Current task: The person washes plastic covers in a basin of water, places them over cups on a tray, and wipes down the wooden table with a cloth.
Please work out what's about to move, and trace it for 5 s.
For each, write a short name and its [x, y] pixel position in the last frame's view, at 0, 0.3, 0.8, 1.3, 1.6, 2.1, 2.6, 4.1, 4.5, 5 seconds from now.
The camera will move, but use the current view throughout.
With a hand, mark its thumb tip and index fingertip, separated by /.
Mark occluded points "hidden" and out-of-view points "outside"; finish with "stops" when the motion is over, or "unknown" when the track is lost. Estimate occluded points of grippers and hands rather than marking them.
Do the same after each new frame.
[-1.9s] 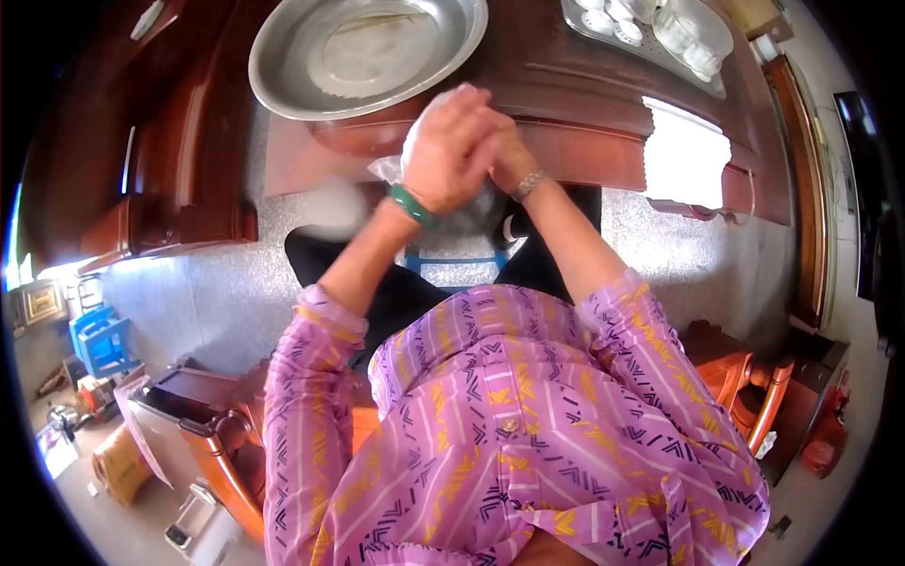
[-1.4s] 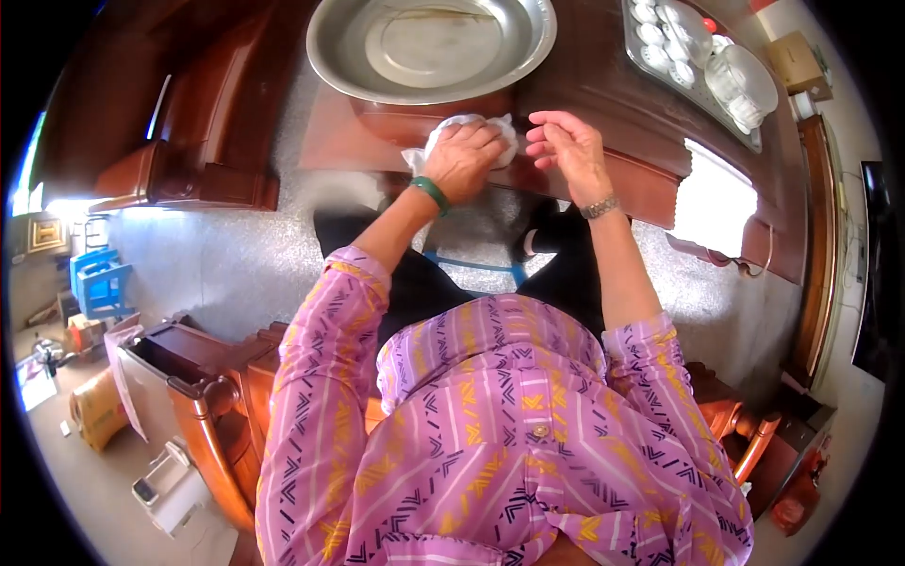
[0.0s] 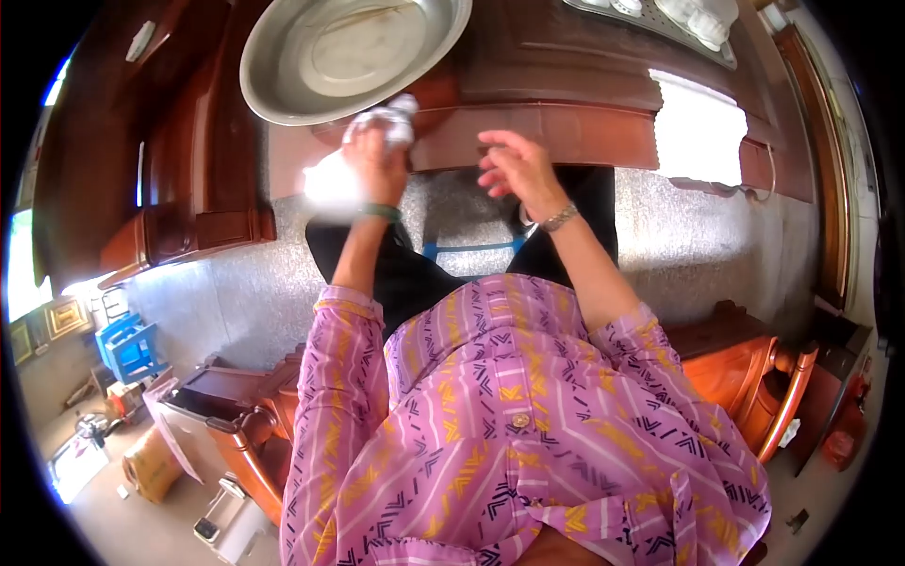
white wiping cloth: [383, 125] [486, 149] [561, 144] [517, 124] [539, 115] [553, 105] [422, 115] [398, 200] [384, 209] [453, 177]
left hand: [399, 144]/[386, 121] [477, 139]/[476, 133] [548, 126]/[549, 113] [459, 162]/[459, 158] [402, 172]/[406, 169] [431, 171]/[436, 169] [377, 197]/[378, 192] [352, 188]/[386, 172] [349, 177]/[372, 167] [384, 197]/[420, 173]
right hand: [493, 150]/[481, 142] [523, 114]/[507, 114] [554, 126]/[564, 96] [460, 116]/[452, 109] [526, 117]/[512, 105] [538, 141]/[547, 98] [422, 126]/[412, 104] [404, 214]/[403, 181] [377, 144]/[354, 193] [366, 245]/[370, 234]

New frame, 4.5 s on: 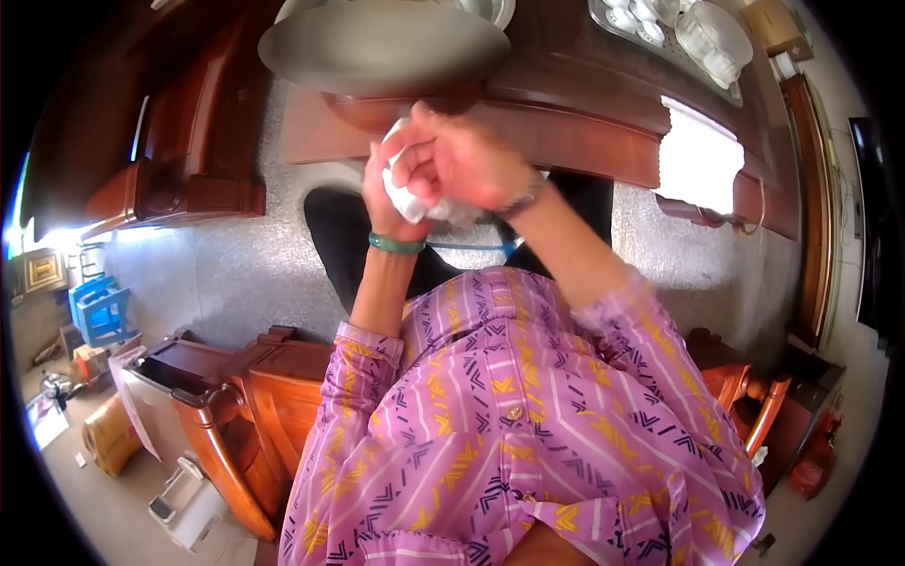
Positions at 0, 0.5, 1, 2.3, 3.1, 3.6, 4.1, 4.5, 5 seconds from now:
white wiping cloth: [410, 178] [475, 162] [523, 182] [528, 197] [528, 197] [484, 216] [407, 119] [420, 130] [432, 142]
left hand: [380, 141]/[406, 135] [405, 171]/[444, 153] [472, 167]/[519, 169] [474, 196]/[549, 185] [492, 197]/[559, 190] [443, 149]/[480, 140] [344, 179]/[376, 167] [365, 181]/[378, 179] [367, 182]/[374, 184]
right hand: [423, 109]/[389, 153] [388, 210]/[395, 198] [383, 244]/[382, 240] [388, 267]/[386, 258] [389, 269]/[387, 260] [422, 138]/[427, 125] [414, 145]/[404, 105] [432, 163]/[415, 140] [434, 165]/[425, 142]

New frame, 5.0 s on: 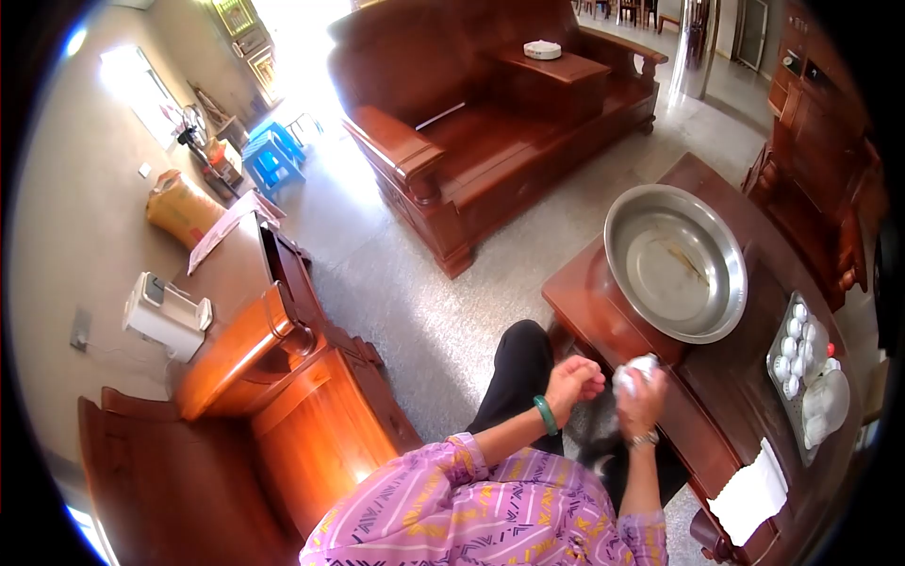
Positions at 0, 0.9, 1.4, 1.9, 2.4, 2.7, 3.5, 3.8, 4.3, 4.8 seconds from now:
white wiping cloth: [636, 375] [687, 430] [661, 427] [677, 379] [692, 385] [697, 391] [698, 391] [671, 378] [720, 409] [733, 379]
left hand: [594, 365]/[595, 370] [626, 384]/[624, 388] [649, 399]/[650, 389] [651, 403]/[651, 399] [687, 431]/[685, 424] [683, 524]/[738, 539] [675, 519]/[742, 549] [689, 363]/[702, 361] [643, 390]/[646, 378] [637, 416]/[646, 404]
right hand: [625, 389]/[633, 371] [682, 432]/[695, 424] [692, 410]/[682, 398] [654, 398]/[681, 372] [665, 403]/[666, 404] [664, 409]/[668, 410] [671, 415]/[672, 418] [653, 394]/[672, 367] [725, 415]/[740, 401] [735, 365]/[746, 357]

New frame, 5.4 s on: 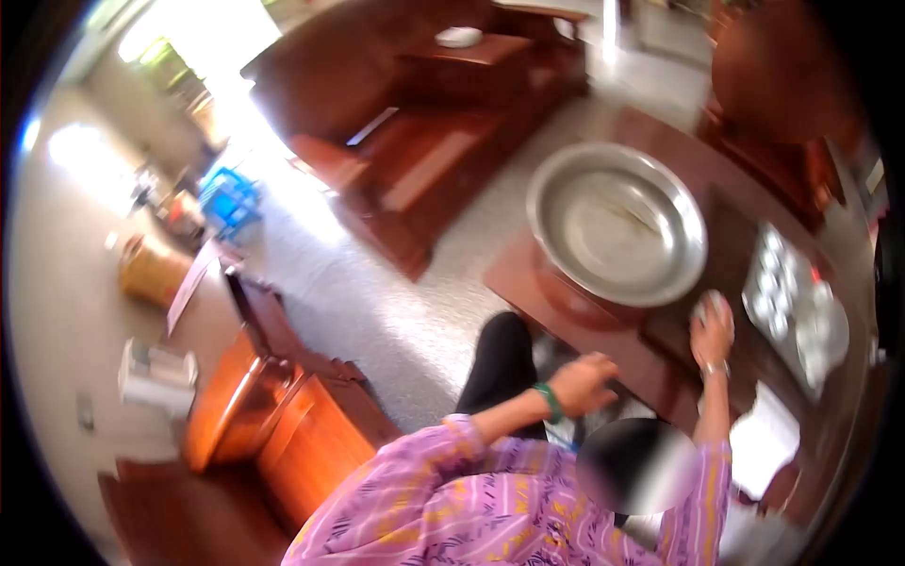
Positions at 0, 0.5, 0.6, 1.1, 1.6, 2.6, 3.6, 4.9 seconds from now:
white wiping cloth: [707, 314] [735, 344] [720, 328] [723, 310] [707, 322] [749, 384] [706, 432] hidden
left hand: [607, 398]/[615, 373] [656, 372]/[676, 330] [653, 374]/[673, 334] [652, 366]/[669, 334] [653, 364]/[669, 334] [657, 362]/[675, 336] [683, 380]/[692, 364] [796, 525]/[786, 531]
right hand: [699, 317]/[709, 295] [732, 349]/[751, 327] [718, 342]/[730, 313] [722, 323]/[730, 297] [709, 344]/[722, 322] [745, 386]/[762, 376] [708, 436]/[719, 430] unknown

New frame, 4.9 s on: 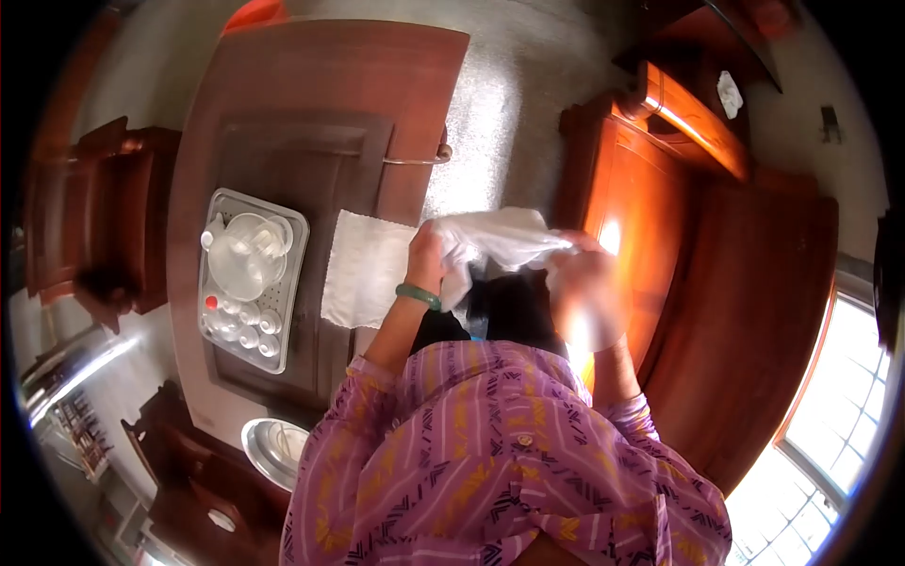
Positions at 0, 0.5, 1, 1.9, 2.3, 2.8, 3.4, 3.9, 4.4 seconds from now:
white wiping cloth: [495, 243] [548, 144] [448, 114] [300, 141] [236, 153] [235, 153] [203, 165] [314, 131] [249, 132]
left hand: [439, 228]/[449, 222] [493, 126]/[525, 115] [406, 108]/[422, 97] [324, 181]/[295, 184] [299, 174]/[274, 181] [292, 176]/[269, 190] [288, 170]/[272, 191] stops
right hand: [554, 260]/[552, 246] [590, 165]/[590, 125] [459, 103]/[452, 93] [322, 171]/[288, 164] [245, 172]/[226, 170] [252, 180]/[240, 187] [190, 179]/[191, 172] [331, 128]/[306, 139] [260, 140]/[251, 147]

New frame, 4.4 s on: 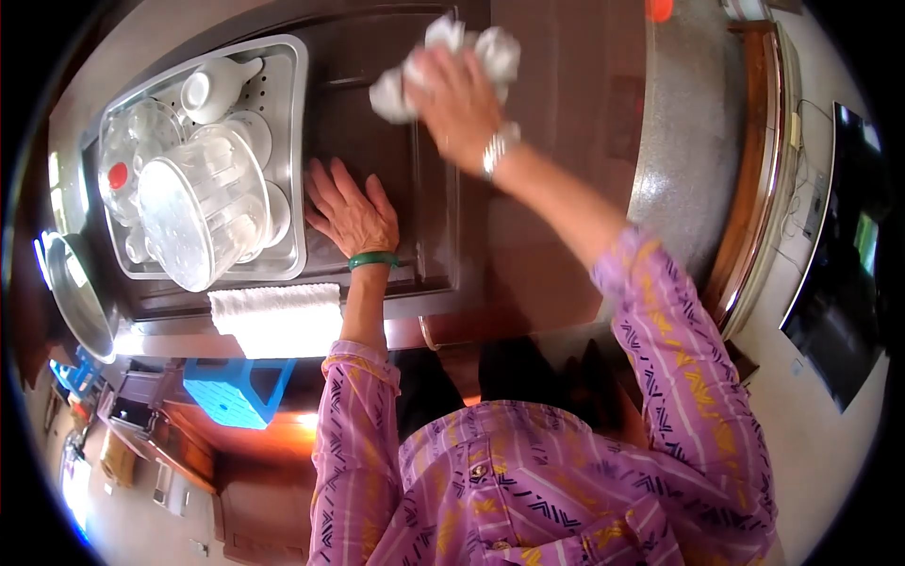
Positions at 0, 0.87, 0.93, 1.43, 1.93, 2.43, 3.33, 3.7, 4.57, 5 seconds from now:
white wiping cloth: [445, 71] outside [402, 2] [369, 64] [464, 189] [527, 283] hidden hidden [571, 193] [612, 24]
right hand: [428, 106]/[412, 83] [359, 15]/[339, 9] [393, 25]/[370, 17] [362, 111]/[339, 109] unknown

